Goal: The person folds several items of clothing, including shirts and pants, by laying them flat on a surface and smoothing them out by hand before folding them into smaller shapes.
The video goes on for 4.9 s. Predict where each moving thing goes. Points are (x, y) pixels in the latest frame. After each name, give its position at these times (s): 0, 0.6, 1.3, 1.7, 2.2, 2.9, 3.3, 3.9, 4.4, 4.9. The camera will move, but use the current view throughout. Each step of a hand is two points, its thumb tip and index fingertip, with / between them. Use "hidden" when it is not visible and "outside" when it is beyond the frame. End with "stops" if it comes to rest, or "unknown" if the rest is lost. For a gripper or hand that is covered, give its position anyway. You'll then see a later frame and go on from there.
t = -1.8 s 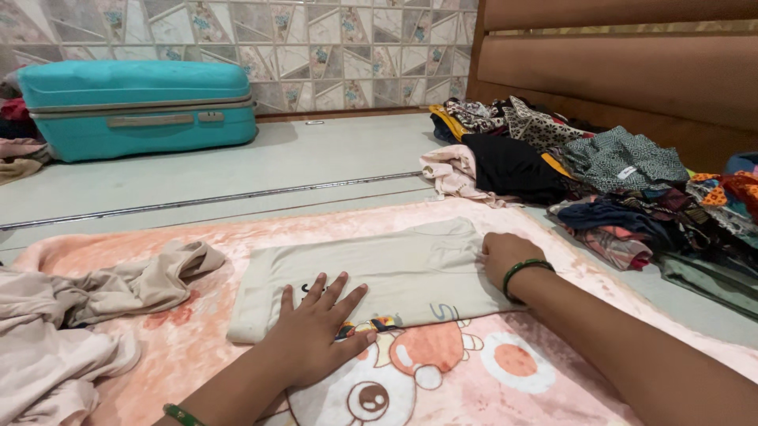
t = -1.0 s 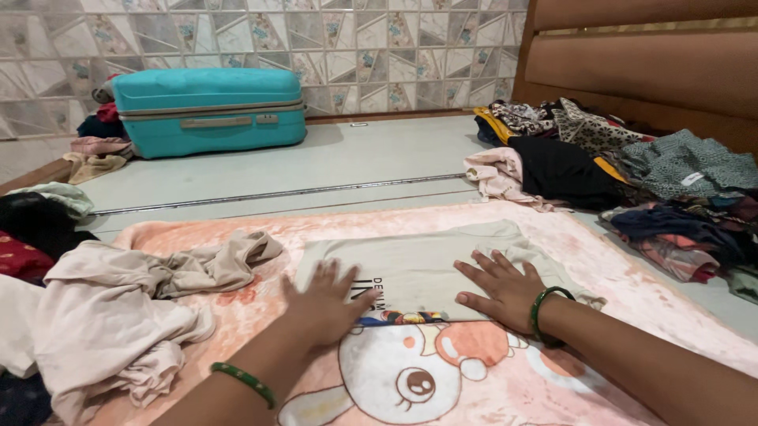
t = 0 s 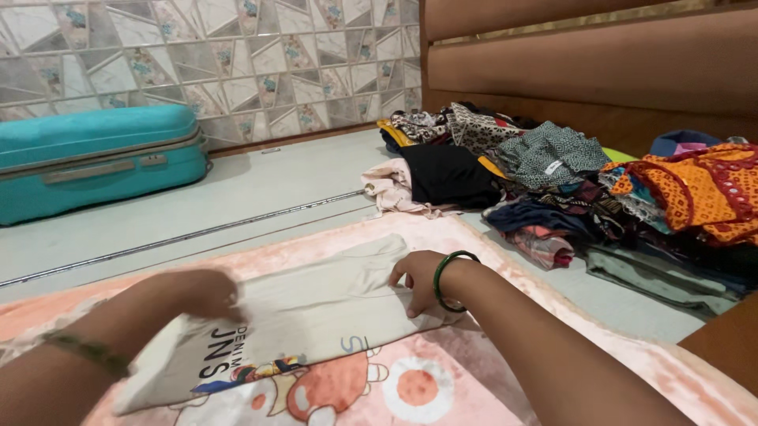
cream printed T-shirt: (302, 319) (329, 315) (285, 308) (288, 315) (291, 310) (343, 288) (323, 308) (332, 306) (315, 310) (303, 324)
left hand: (242, 323)/(222, 311) (372, 275)/(363, 264) (362, 318)/(367, 294) (356, 305)/(361, 294) (379, 320)/(383, 291) (346, 319)/(332, 278) (214, 334)/(199, 300) (181, 312)/(175, 277) (184, 318)/(188, 279) (189, 307)/(201, 288)
right hand: (415, 318)/(395, 285) (415, 320)/(392, 287) (432, 295)/(416, 278) (421, 290)/(413, 285) (403, 298)/(398, 282) (404, 318)/(391, 285) (411, 312)/(394, 281) (404, 254)/(394, 249) (346, 254)/(340, 247) (344, 313)/(340, 307)

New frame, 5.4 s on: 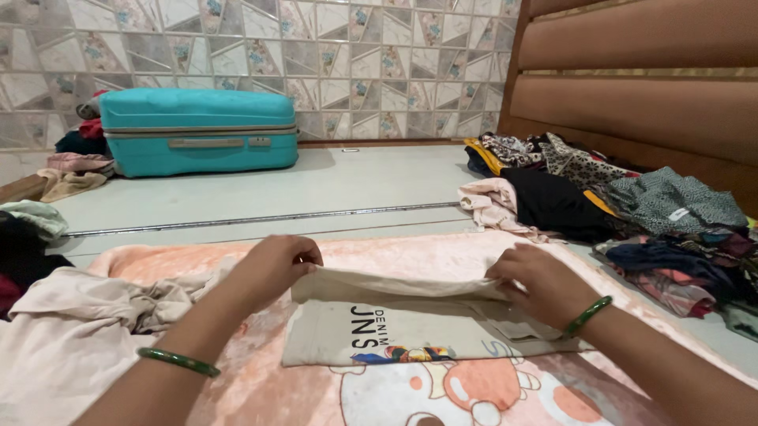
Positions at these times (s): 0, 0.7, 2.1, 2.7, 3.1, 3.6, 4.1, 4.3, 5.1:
cream printed T-shirt: (415, 314) (412, 331) (443, 322) (441, 323) (442, 326) (442, 323) stops
left hand: (311, 267)/(314, 262) (317, 324)/(313, 322) (427, 367)/(431, 316) stops
right hand: (503, 292)/(493, 281) (514, 340)/(498, 327) (546, 289)/(559, 273) (562, 297)/(553, 281) (547, 334)/(550, 321) (545, 337)/(538, 319) (542, 334)/(534, 325) (508, 290)/(505, 283) (488, 332)/(483, 290)

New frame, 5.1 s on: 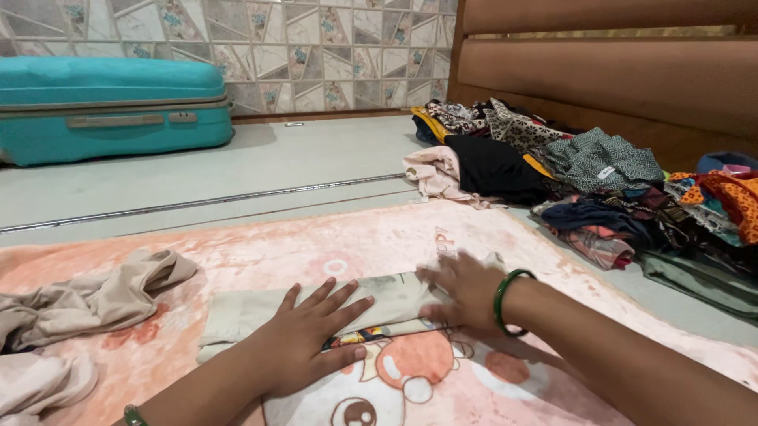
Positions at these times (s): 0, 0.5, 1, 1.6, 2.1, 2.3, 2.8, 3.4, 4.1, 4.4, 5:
cream printed T-shirt: (379, 302) (381, 303) (366, 309) (355, 313) (354, 314) (356, 311) (395, 285) (451, 273) (456, 281) (441, 281) (431, 280)
left hand: (362, 354)/(368, 300) (362, 355)/(369, 300) (321, 303)/(325, 273) (250, 320)/(231, 305) (235, 306)/(223, 313) (237, 294)/(228, 300) (383, 207)/(386, 214) (443, 276)/(419, 234) (458, 317)/(435, 262) (459, 322)/(431, 272) (430, 292)/(423, 261)
right hand: (423, 309)/(419, 266) (409, 311)/(416, 259) (408, 321)/(423, 267) (408, 321)/(422, 270) (408, 322)/(423, 268) (410, 319)/(421, 269) (453, 201)/(435, 245) (468, 241)/(467, 243) (490, 267)/(483, 253) (421, 289)/(420, 270) (432, 299)/(434, 260)

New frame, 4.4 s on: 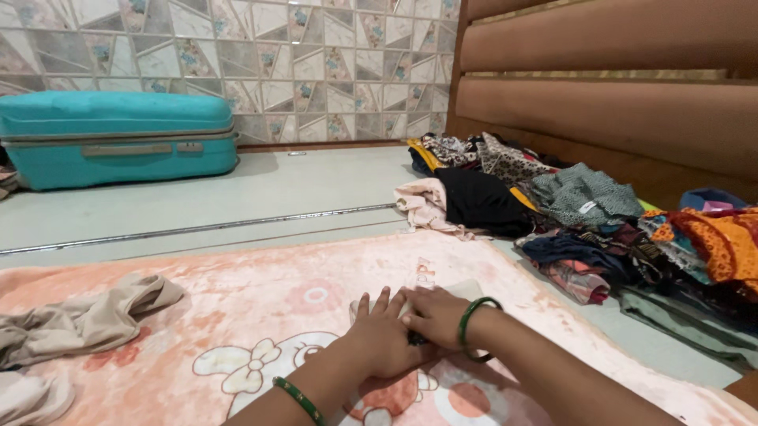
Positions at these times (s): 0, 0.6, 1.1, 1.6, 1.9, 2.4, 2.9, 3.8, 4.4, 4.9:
cream printed T-shirt: (426, 314) (415, 313) (399, 325) (394, 324) (408, 306) (454, 229) (498, 295) outside outside outside
left hand: (442, 356)/(418, 304) (414, 325)/(409, 293) (366, 299)/(354, 296) (374, 291)/(368, 303) (393, 265)/(397, 273) (404, 244)/(438, 268) (434, 285)/(445, 290) (670, 241)/(680, 243) (421, 282)/(411, 259) outside
right hand: (406, 321)/(408, 301) (417, 332)/(423, 292) (412, 331)/(420, 294) (373, 320)/(402, 276) (403, 308)/(413, 282) (495, 196)/(475, 200) (523, 261)/(508, 237) (717, 229)/outside (467, 286)/(461, 264) (448, 319)/(440, 302)

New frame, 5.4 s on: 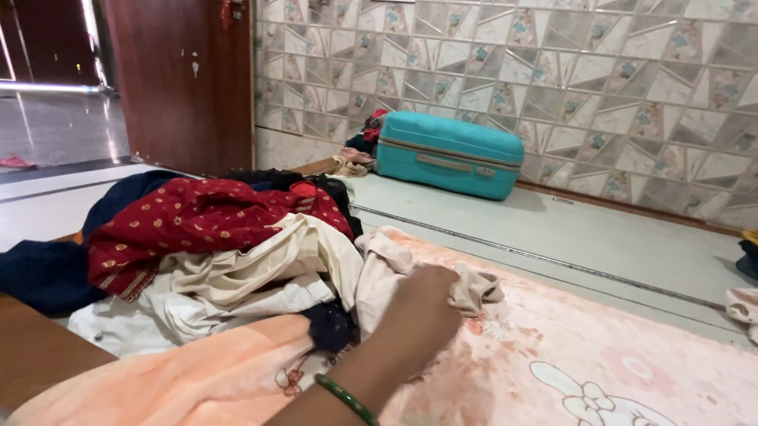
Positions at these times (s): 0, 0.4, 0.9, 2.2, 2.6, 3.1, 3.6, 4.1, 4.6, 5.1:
beige smiley-face pants: (474, 288) (432, 289) (454, 269) outside outside outside outside outside outside outside
pale pink garment: (381, 278) (378, 289) (393, 308) (416, 298) stops
left hand: (452, 301)/(447, 271) (408, 254)/(409, 244) (409, 265)/(408, 249) outside/(586, 405) (734, 382)/(736, 398) outside/(753, 255) (579, 377)/(575, 349) outside outside/(614, 416) (629, 382)/(638, 374)

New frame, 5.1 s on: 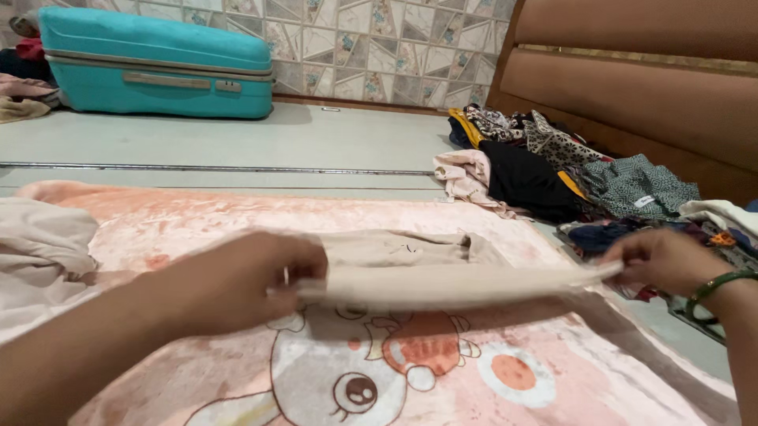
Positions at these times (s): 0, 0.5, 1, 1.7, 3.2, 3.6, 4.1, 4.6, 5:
beige smiley-face pants: (415, 275) (412, 316) (396, 310) (385, 314) (405, 311) (398, 310) (406, 306) stops
left hand: (297, 279)/(309, 265) (304, 367)/(302, 359) (328, 370)/(340, 305) (289, 286)/(258, 238) (354, 340)/(354, 292) (353, 340)/(354, 291) (372, 366)/(356, 286) (371, 378)/(354, 288) (368, 376)/(351, 288)
right hand: (611, 282)/(603, 271) (639, 339)/(616, 336) (486, 369)/(447, 306) (491, 373)/(436, 286) (428, 249)/(440, 257) (401, 261)/(409, 258) (362, 309)/(368, 279) (555, 325)/(551, 285) (506, 323)/(506, 274)

